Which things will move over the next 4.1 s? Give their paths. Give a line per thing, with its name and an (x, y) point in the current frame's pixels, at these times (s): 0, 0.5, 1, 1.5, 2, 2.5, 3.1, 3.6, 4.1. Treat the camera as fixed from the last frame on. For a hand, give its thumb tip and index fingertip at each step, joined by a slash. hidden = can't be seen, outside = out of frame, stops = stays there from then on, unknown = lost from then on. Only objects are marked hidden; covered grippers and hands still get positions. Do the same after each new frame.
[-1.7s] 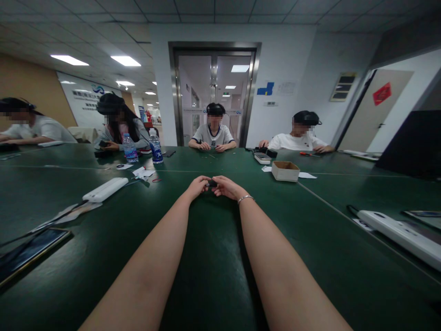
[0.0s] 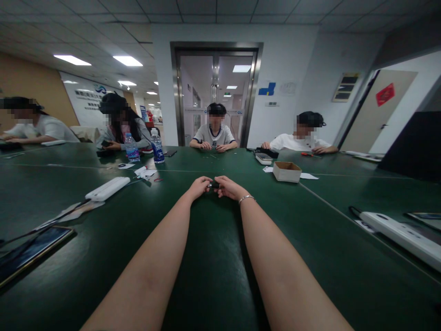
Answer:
right hand: (214, 181)/(215, 179) (214, 184)/(215, 180) (214, 183)/(215, 181) (214, 184)/(215, 180) (214, 184)/(214, 182) (214, 183)/(214, 181) (214, 187)/(214, 181) (210, 193)/(209, 182) (207, 192)/(214, 188)

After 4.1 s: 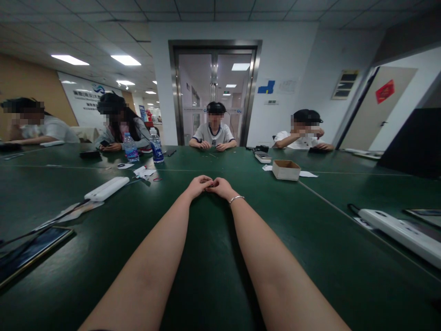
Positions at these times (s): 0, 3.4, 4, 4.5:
left hand: (213, 182)/(212, 181) (160, 178)/(165, 160) (216, 182)/(219, 184) (216, 182)/(216, 181)
right hand: (207, 191)/(213, 187) (212, 188)/(214, 185) (215, 192)/(216, 188) (220, 185)/(222, 181)

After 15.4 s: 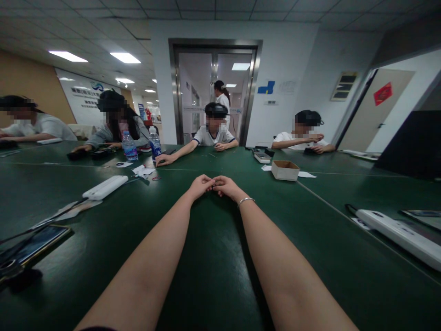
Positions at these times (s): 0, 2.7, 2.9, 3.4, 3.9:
small black plastic piece: (214, 184) (204, 190) (215, 176) (214, 180) (214, 182)
left hand: (217, 181)/(212, 183) (207, 189)/(205, 187) (213, 177)/(214, 176) (211, 182)/(211, 180) (210, 179)/(210, 182)
right hand: (213, 189)/(213, 182) (261, 188)/(257, 184) (219, 181)/(221, 180) (215, 181)/(213, 179) (217, 185)/(216, 178)

